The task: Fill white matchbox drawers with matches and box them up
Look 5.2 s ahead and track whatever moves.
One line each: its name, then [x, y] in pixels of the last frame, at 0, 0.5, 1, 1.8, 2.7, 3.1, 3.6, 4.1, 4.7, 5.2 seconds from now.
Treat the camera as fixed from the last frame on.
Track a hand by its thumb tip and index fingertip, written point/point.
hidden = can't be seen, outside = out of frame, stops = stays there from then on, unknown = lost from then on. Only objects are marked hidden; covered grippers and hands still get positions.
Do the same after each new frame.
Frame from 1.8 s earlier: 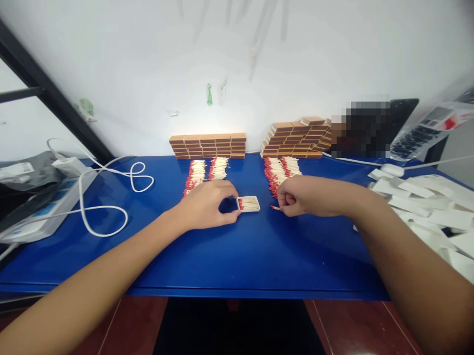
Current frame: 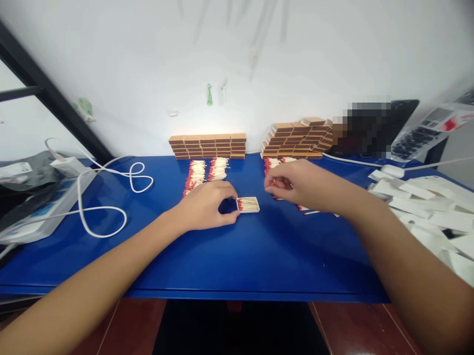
red-tipped match: hidden hidden [282, 202] [279, 202] [249, 201] hidden hidden hidden hidden hidden
red-tipped match: hidden hidden hidden hidden hidden hidden [279, 200] [284, 211] [287, 207] hidden
left hand: [238, 211]/[239, 204] [238, 212]/[239, 205] [238, 212]/[238, 205] [238, 213]/[239, 205] [239, 213]/[240, 207] [237, 210]/[237, 203] [237, 211]/[237, 204] [237, 211]/[237, 204] [238, 213]/[238, 205] [245, 219]/[251, 209]
right hand: [271, 192]/[276, 196] [285, 203]/[294, 203] [284, 199]/[289, 200] [283, 206]/[288, 207] [255, 201]/[254, 203] [275, 204]/[280, 204] [280, 198]/[284, 199] unknown

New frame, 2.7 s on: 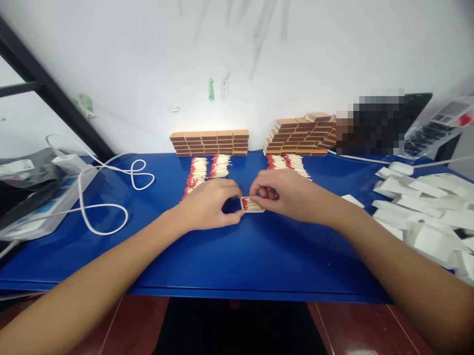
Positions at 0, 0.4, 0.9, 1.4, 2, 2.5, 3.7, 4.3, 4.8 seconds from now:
red-tipped match: hidden hidden [281, 198] [286, 210] [290, 206] hidden hidden hidden hidden
left hand: [241, 212]/[241, 205] [238, 209]/[238, 201] [238, 209]/[238, 202] [238, 209]/[238, 202] [239, 212]/[240, 203] [246, 217]/[253, 207] [246, 212]/[251, 199] [246, 213]/[244, 205] [243, 214]/[240, 202]
right hand: [257, 199]/[256, 201] [278, 202]/[283, 203] [283, 197]/[287, 198] unknown

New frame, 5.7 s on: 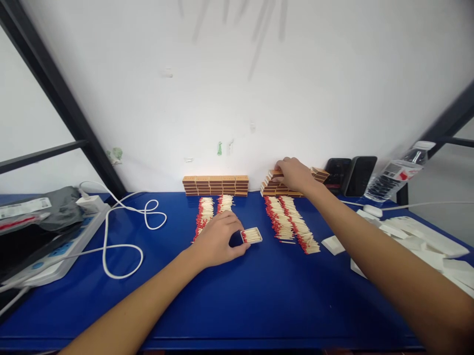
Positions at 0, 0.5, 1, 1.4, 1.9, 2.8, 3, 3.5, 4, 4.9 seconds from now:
white matchbox drawer: [251, 236] [241, 218] [242, 217] [244, 219] [251, 224] [250, 237] [254, 240] [248, 229] [254, 196] hidden
brown matchbox sleeve: hidden [274, 173] [258, 213] [261, 216] [256, 224] [255, 235] [257, 235] [252, 227] [254, 195] hidden
left hand: [250, 245]/[246, 236] [240, 225]/[236, 218] [238, 224]/[234, 215] [238, 229]/[237, 219] [246, 235]/[244, 221] [258, 246]/[253, 216] [257, 232]/[261, 223] [250, 217]/[257, 219] [221, 201]/[222, 204] [217, 197]/[217, 202]
right hand: [275, 178]/[277, 172] [273, 184]/[274, 173] [256, 222]/[255, 211] [257, 223]/[256, 212] [254, 232]/[252, 221] [249, 239]/[243, 229] [252, 231]/[246, 223] [251, 234]/[241, 215] [258, 198]/[258, 195] [245, 193]/[253, 192]

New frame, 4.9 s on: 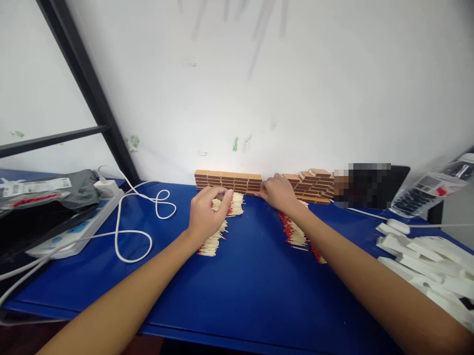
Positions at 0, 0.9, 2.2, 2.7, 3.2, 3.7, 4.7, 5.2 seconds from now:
white matchbox drawer: hidden hidden hidden [268, 217] [263, 234] [264, 243] [270, 241] [271, 241]
right hand: [257, 192]/[265, 192] [291, 201]/[285, 204] unknown

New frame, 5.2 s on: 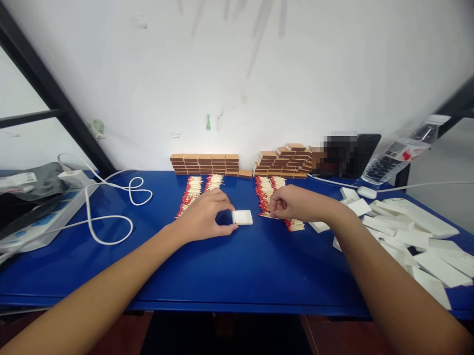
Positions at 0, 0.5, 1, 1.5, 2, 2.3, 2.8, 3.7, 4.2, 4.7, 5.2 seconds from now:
red-tipped match: [267, 216] [259, 212] [244, 218] hidden hidden hidden hidden hidden hidden hidden hidden
red-tipped match: hidden hidden hidden hidden hidden hidden [264, 215] [246, 217] [245, 220] hidden hidden
right hand: [273, 219]/[275, 218] [262, 218]/[267, 219] [250, 221]/[249, 222] [267, 215]/[275, 216] [269, 221]/[273, 220] [267, 216]/[271, 218] [271, 219]/[273, 219] [255, 224]/[255, 223] [251, 222]/[252, 225] [269, 211]/[269, 211] [260, 217]/[269, 215]

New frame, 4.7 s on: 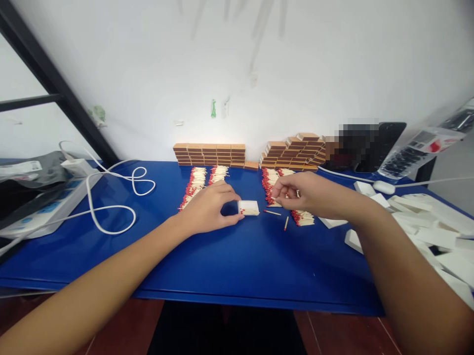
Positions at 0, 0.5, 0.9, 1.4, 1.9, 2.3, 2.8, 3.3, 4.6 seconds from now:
red-tipped match: [273, 213] [273, 213] [269, 215] [264, 202] hidden hidden hidden hidden hidden
red-tipped match: [286, 223] [286, 223] [286, 223] [286, 223] [286, 223] [273, 210] hidden hidden hidden
right hand: [276, 204]/[277, 204] [267, 210]/[276, 208] [276, 218]/[278, 219] [268, 207]/[273, 209] [294, 227]/[288, 223] [278, 216]/[283, 217] [277, 212]/[283, 213] [278, 213]/[282, 215] [278, 210]/[283, 211]

